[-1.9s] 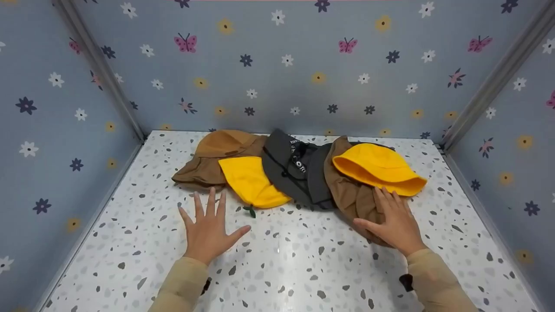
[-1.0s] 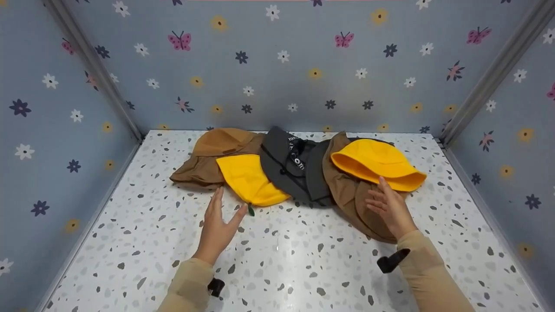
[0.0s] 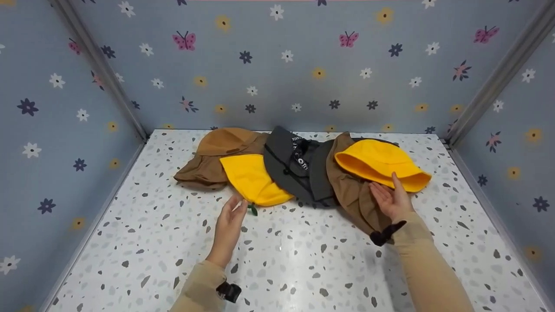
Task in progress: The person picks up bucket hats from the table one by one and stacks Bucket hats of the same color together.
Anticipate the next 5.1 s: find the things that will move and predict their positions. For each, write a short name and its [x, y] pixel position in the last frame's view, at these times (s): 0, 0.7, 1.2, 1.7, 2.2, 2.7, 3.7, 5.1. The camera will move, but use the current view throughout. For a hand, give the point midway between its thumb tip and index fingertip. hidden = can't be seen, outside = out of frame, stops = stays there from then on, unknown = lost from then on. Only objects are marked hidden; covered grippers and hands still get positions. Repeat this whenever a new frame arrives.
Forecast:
yellow bucket hat: [382, 163] [383, 162] [384, 162] [382, 165] [373, 164] [354, 160] [313, 176] [298, 184]
left hand: [235, 194] [249, 199] [263, 201] [269, 201] [276, 196] [277, 190] [271, 185] [255, 190]
right hand: [382, 174] [382, 171] [384, 172] [385, 175] [372, 171] [355, 170] [315, 190] [309, 189]

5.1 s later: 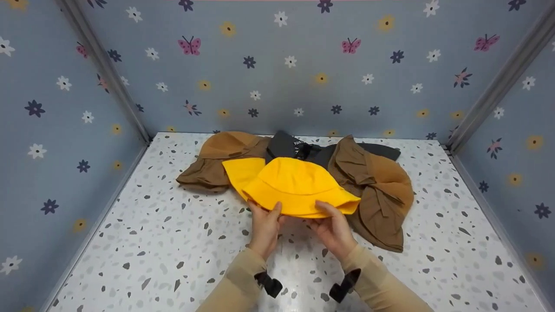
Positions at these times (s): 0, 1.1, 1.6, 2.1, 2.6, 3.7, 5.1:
yellow bucket hat: [300, 187] [301, 195] [295, 201] [282, 210] [266, 227] [239, 246] [233, 250]
left hand: [257, 193] [254, 200] [239, 193] [226, 202] [209, 218] [181, 236] unknown
right hand: [311, 193] [336, 188] [329, 193] [320, 198] [300, 220] [280, 239] [275, 243]

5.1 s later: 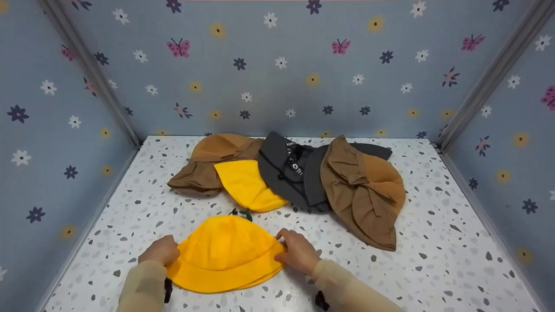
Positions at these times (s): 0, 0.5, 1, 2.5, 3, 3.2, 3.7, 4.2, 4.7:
right hand: [269, 245] [268, 245] [268, 245] [341, 213] [354, 211] [353, 207] [351, 209] [353, 207] [350, 211]

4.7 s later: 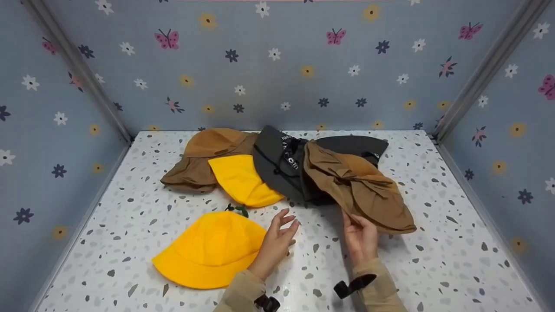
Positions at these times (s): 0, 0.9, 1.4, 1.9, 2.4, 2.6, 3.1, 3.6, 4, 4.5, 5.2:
brown bucket hat with bow: [358, 186] [339, 190] [332, 193] [333, 192] [330, 188] [328, 188] [330, 193] [336, 201] [338, 203] [347, 214] [361, 231]
left hand: [288, 210] [283, 181] [280, 170] [289, 173] [288, 177] [288, 178] [291, 186] [298, 198] [297, 200] [288, 194] [302, 211]
right hand: [347, 205] [342, 215] [344, 215] [346, 214] [352, 212] [354, 207] [368, 196] [375, 199] [376, 199] [391, 196] [426, 207]

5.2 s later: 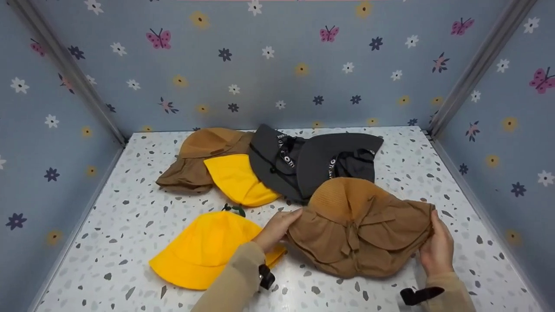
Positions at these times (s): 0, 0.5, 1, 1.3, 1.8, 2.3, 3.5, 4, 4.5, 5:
brown bucket hat with bow: [357, 228] [365, 237] [365, 240] [361, 242] [358, 243] [355, 244] [350, 244] stops
left hand: [299, 209] [301, 222] [296, 223] [291, 228] [285, 232] [282, 232] [327, 222] [325, 226] [327, 228] [323, 225]
right hand: [422, 202] [434, 219] [432, 226] [427, 229] [421, 232] [418, 233] [349, 218] [344, 221] unknown

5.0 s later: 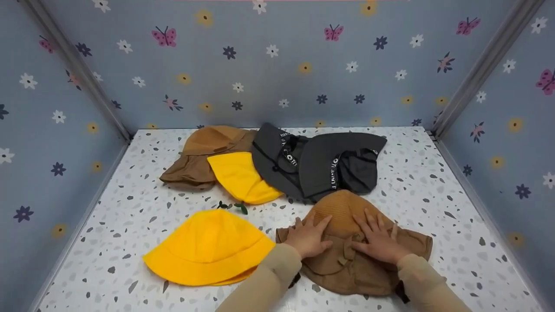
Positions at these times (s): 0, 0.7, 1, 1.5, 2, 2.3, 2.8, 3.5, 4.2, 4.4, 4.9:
yellow bucket hat: [241, 178] [241, 178] [241, 178] [242, 176] [242, 175] [241, 175] [239, 175] [240, 185] [250, 197] stops
left hand: [324, 223] [261, 181] [237, 182] [238, 187] [237, 181] [232, 177] [229, 181] [229, 193] [239, 202] [239, 205] [236, 206]

